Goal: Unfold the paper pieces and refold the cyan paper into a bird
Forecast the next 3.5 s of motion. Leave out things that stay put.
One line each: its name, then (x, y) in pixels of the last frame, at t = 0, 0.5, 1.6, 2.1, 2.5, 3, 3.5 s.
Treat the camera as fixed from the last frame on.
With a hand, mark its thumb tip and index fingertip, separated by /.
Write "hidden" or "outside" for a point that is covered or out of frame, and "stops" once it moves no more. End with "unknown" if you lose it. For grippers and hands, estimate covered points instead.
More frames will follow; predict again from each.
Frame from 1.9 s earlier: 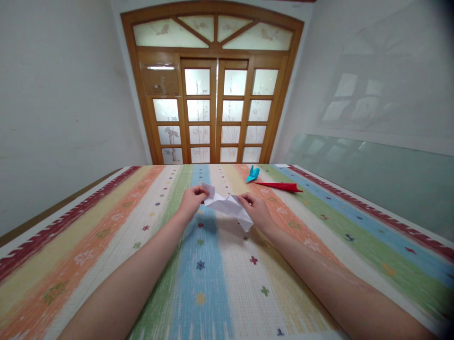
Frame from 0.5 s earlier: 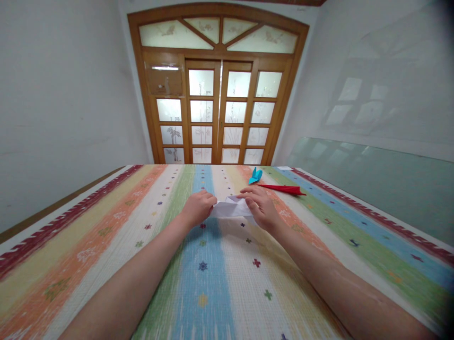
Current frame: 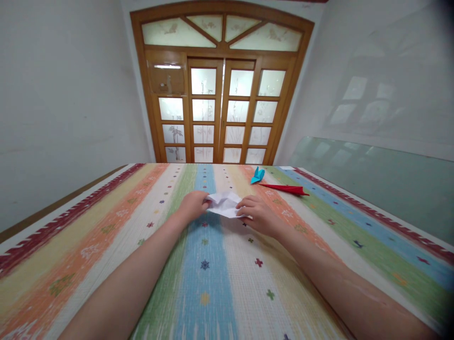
white paper sheet: (224, 204) (217, 213) (204, 217) (202, 216) (210, 218) (212, 225) (207, 223)
left hand: (209, 203)/(211, 203) (205, 204)/(205, 202) (190, 191)/(189, 194) (184, 197)/(184, 199) (203, 210)/(207, 210) (215, 215)/(212, 203) (194, 210)/(191, 201)
right hand: (241, 217)/(238, 219) (242, 222)/(235, 225) (236, 238)/(228, 241) (232, 216)/(228, 207) (227, 215)/(225, 219) (232, 231)/(230, 228) (236, 239)/(231, 228)

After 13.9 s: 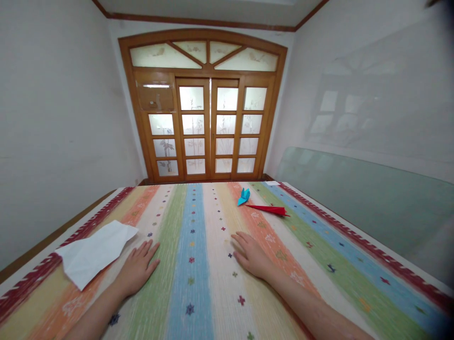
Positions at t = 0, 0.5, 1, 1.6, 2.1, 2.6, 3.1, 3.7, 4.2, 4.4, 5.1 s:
cyan origami bird: (244, 196) (244, 196) (244, 196) (244, 195) (243, 195) (238, 196) (218, 212) (209, 235) (211, 254) (211, 256) (214, 259)
left hand: (158, 260)/(158, 245) (180, 241)/(173, 232) (186, 241)/(181, 231) (185, 242)/(181, 231) (186, 242)/(181, 231) (186, 242)/(181, 231) (186, 240)/(182, 231) (186, 241)/(183, 232) (186, 251)/(181, 239) (186, 256)/(180, 242) (184, 259)/(181, 245)
right hand: (238, 254)/(232, 238) (237, 226)/(241, 216) (242, 208)/(245, 202) (244, 200)/(246, 200) (241, 200)/(242, 199) (238, 203)/(237, 198) (224, 223)/(220, 213) (219, 241)/(213, 233) (222, 258)/(215, 250) (221, 261)/(215, 253) (223, 259)/(219, 258)

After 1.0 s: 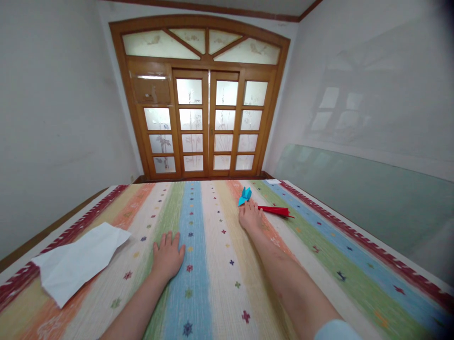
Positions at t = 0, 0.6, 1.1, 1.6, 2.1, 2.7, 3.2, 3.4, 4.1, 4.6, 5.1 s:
cyan origami bird: (245, 195) (245, 195) (244, 194) (239, 196) (218, 214) (209, 242) (211, 264) (211, 266) (215, 271) (218, 267) (221, 272)
left hand: (183, 245)/(178, 233) (183, 246)/(178, 234) (183, 246)/(178, 234) (183, 246)/(178, 234) (183, 245)/(179, 234) (183, 245)/(180, 235) (184, 257)/(178, 243) (183, 263)/(177, 247) (181, 266)/(178, 250) (182, 265)/(180, 252) (183, 259)/(187, 254)
right hand: (243, 208)/(247, 202) (245, 199)/(247, 199) (242, 199)/(243, 198) (239, 203)/(238, 198) (225, 226)/(220, 215) (219, 247)/(213, 238) (223, 267)/(216, 258) (223, 271)/(216, 261) (224, 269)/(220, 267) (225, 264)/(222, 262) (227, 264)/(224, 262)

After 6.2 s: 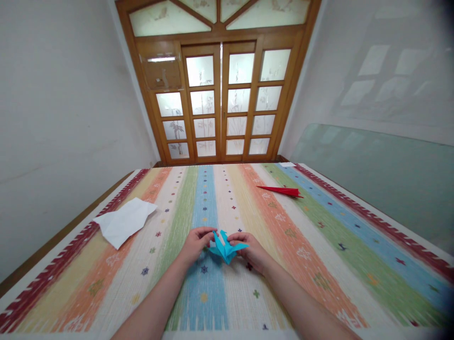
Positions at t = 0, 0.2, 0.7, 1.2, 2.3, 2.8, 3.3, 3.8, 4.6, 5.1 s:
cyan origami bird: (226, 249) (226, 249) (221, 249) (221, 247) (221, 248) (217, 237) (220, 241) (220, 247) (225, 238) (223, 239)
left hand: (215, 233)/(217, 230) (212, 230)/(216, 233) (212, 230)/(213, 234) (212, 230)/(213, 233) (212, 231)/(209, 236) (205, 224)/(205, 228) (205, 225)/(206, 229) (211, 230)/(211, 231) (208, 226)/(208, 223) (215, 233)/(215, 224)
right hand: (230, 243)/(227, 241) (229, 244)/(227, 243) (226, 244)/(224, 243) (228, 242)/(225, 241) (227, 241)/(229, 240) (234, 230)/(231, 228) (229, 234)/(223, 233) (227, 246)/(221, 238) (230, 242)/(228, 235) (228, 245)/(226, 236)

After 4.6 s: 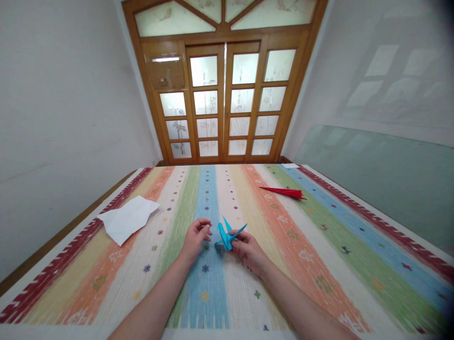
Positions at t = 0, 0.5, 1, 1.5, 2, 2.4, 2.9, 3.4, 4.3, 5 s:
left hand: (210, 226)/(210, 223) (217, 233)/(217, 224) (215, 233)/(219, 226) (215, 232)/(219, 226) (214, 233)/(218, 228) (214, 233)/(219, 227) (215, 233)/(218, 229) (213, 230)/(216, 229) (214, 229)/(212, 240) (220, 236)/(215, 245)
right hand: (232, 243)/(230, 235) (230, 245)/(228, 237) (229, 245)/(227, 238) (228, 247)/(226, 238) (228, 248)/(226, 240) (229, 247)/(226, 239) (229, 247)/(227, 240) (227, 251)/(225, 244) (226, 251)/(223, 244) (225, 250)/(226, 246)

